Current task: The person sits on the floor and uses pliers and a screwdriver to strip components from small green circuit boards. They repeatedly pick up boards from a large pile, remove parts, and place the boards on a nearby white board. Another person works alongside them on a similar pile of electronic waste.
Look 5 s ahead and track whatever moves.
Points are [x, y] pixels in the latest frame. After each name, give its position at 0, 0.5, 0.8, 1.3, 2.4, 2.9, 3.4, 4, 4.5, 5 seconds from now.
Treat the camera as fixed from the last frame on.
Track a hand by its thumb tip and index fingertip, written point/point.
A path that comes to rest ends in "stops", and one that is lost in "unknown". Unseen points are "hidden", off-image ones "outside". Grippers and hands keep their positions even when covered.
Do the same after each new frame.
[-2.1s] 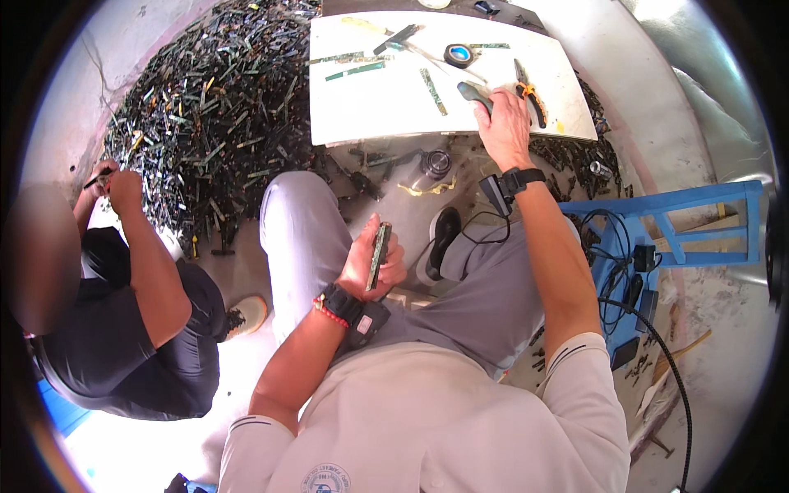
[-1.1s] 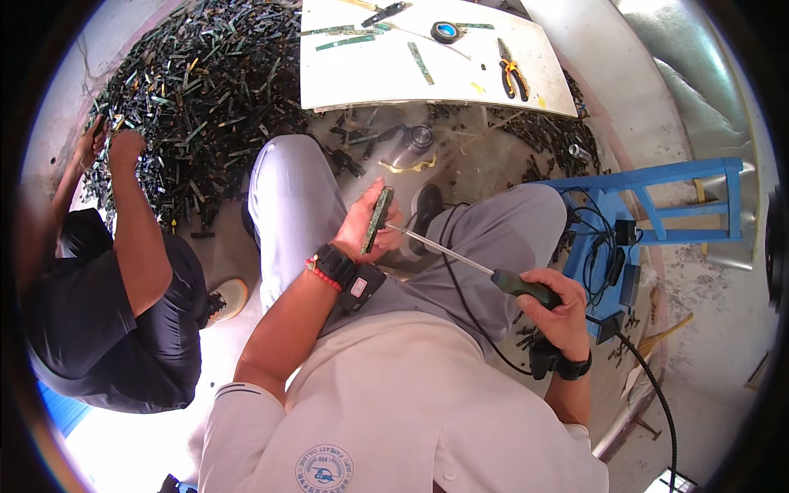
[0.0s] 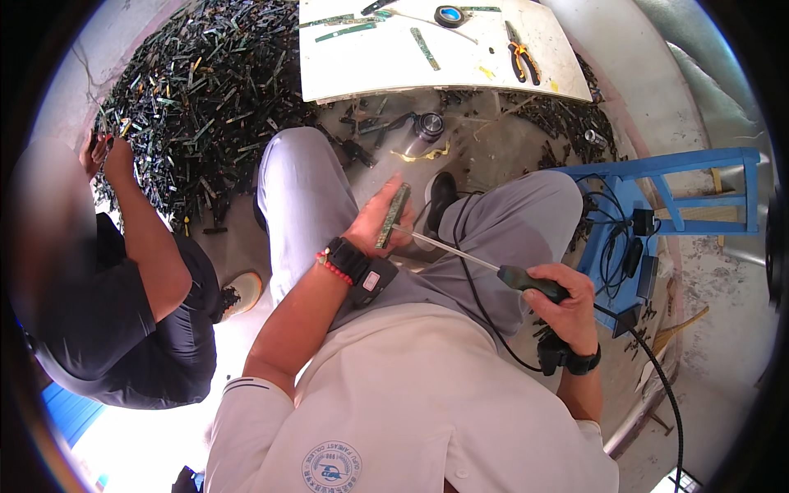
long screwdriver with dark green handle: [485, 264] [491, 267] [486, 266] [480, 268] [479, 264] [488, 259] [486, 256] [531, 109] [496, 43] [495, 47]
left hand: [396, 171]/[391, 213] [397, 173]/[394, 213] [397, 173]/[394, 213] [400, 176]/[398, 211] [390, 175]/[390, 208] [385, 171]/[387, 210] [387, 172]/[381, 216] [380, 172]/[380, 213] [372, 174]/[377, 213] [381, 175]/[403, 208]
right hand: [528, 296]/[534, 275] [531, 296]/[535, 274] [529, 296]/[534, 275] [525, 299]/[530, 278] [514, 295]/[520, 276] [520, 292]/[527, 274] [516, 287]/[521, 271] [544, 137]/[540, 127] [493, 70]/[511, 62] [390, 244]/[393, 204]

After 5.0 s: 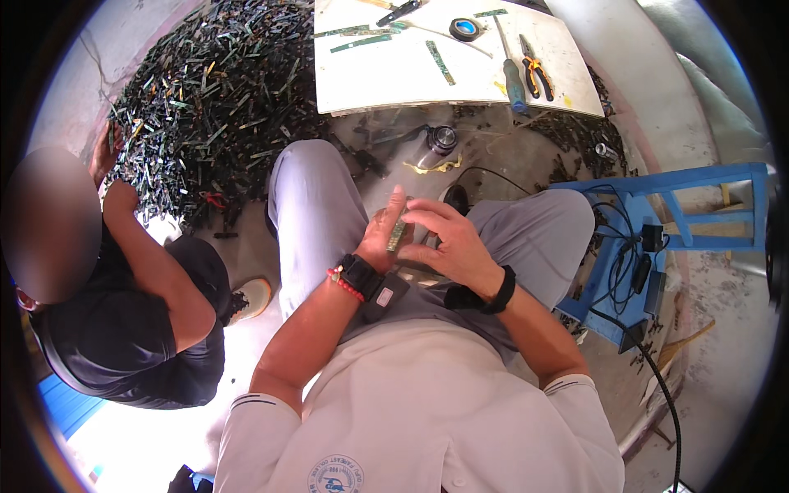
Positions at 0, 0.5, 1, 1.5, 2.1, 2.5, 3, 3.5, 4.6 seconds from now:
left hand: [395, 190]/[416, 223] [388, 186]/[401, 223] [388, 182]/[413, 213] [384, 182]/[403, 216] [384, 183]/[399, 216] [399, 183]/[404, 224] [401, 186]/[398, 225] [401, 188]/[403, 228] [398, 188]/[409, 226]
right hand: [403, 259]/[407, 219] [420, 236]/[420, 214] [415, 248]/[417, 229] [412, 251]/[415, 230] [420, 240]/[416, 220] [412, 260]/[407, 254] [407, 244]/[408, 248] stops

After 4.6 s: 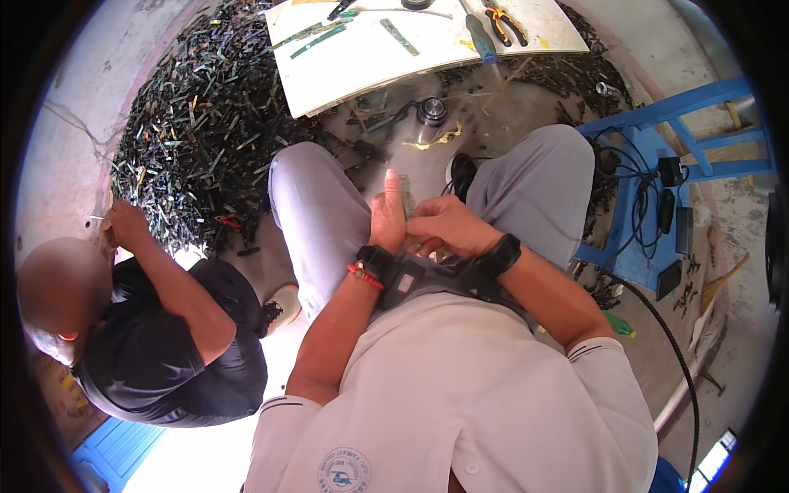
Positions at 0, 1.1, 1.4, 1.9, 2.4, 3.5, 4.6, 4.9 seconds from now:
right hand: [409, 224]/[413, 231] [412, 203]/[407, 215] [411, 206]/[408, 215] [415, 202]/[411, 211] [411, 204]/[409, 212] [406, 215]/[414, 220] [407, 201]/[406, 211] [414, 188]/[416, 204]

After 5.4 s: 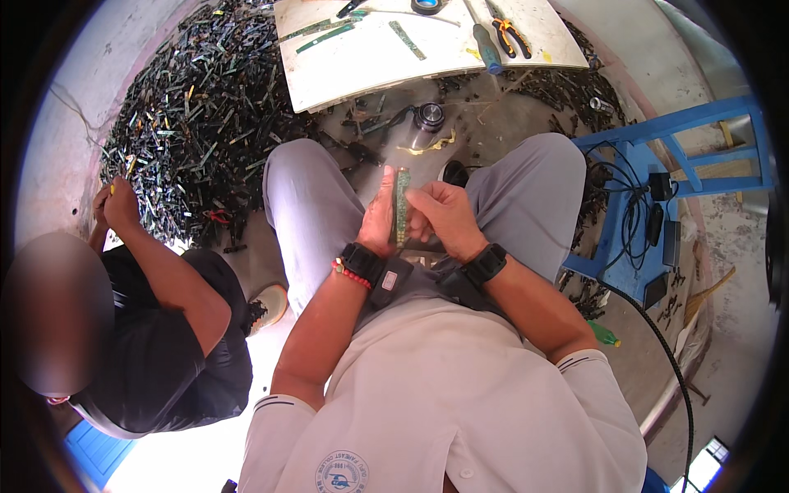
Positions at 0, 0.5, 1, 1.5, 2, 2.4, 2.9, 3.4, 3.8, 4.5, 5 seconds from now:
narrow green circuit board with black casing: [402, 206] [406, 206] [404, 206] [404, 211] hidden hidden hidden [423, 188] [421, 184] [427, 177] [427, 179]
left hand: [383, 167]/[412, 209] [386, 170]/[410, 184] [387, 171]/[410, 195] [387, 176]/[409, 188] [419, 202]/[419, 195] [404, 197]/[405, 192] [397, 180]/[410, 208] [428, 188]/[432, 206] [430, 182]/[440, 200] stops
right hand: [412, 192]/[412, 207] [404, 201]/[410, 206] [408, 203]/[405, 200] [414, 197]/[408, 193] [409, 202]/[408, 191] [402, 202]/[400, 194] [409, 194]/[407, 210] [417, 185]/[429, 209] [422, 179]/[433, 204] [435, 167]/[445, 196] [437, 166]/[448, 195]

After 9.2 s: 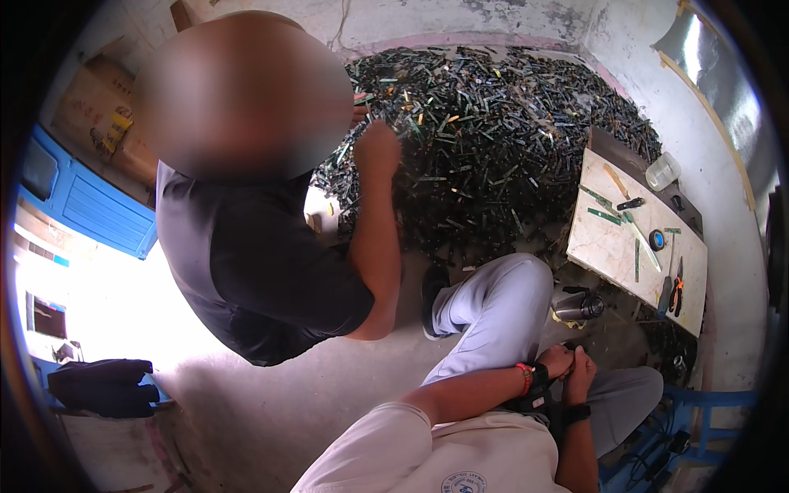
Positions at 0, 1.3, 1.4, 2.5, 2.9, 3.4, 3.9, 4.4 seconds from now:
left hand: [573, 352]/[568, 369] [573, 353]/[566, 370] [573, 353]/[566, 370] [574, 353]/[569, 369] [576, 353]/[571, 364] [576, 354]/[569, 359] [580, 370]/[579, 372] [577, 347]/[573, 363]
right hand: [582, 347]/[573, 366] [582, 347]/[574, 367] [582, 347]/[574, 367] [583, 348]/[573, 366] [596, 342]/[583, 358] [588, 344]/[577, 357] [584, 359]/[577, 365] [565, 362]/[559, 369]

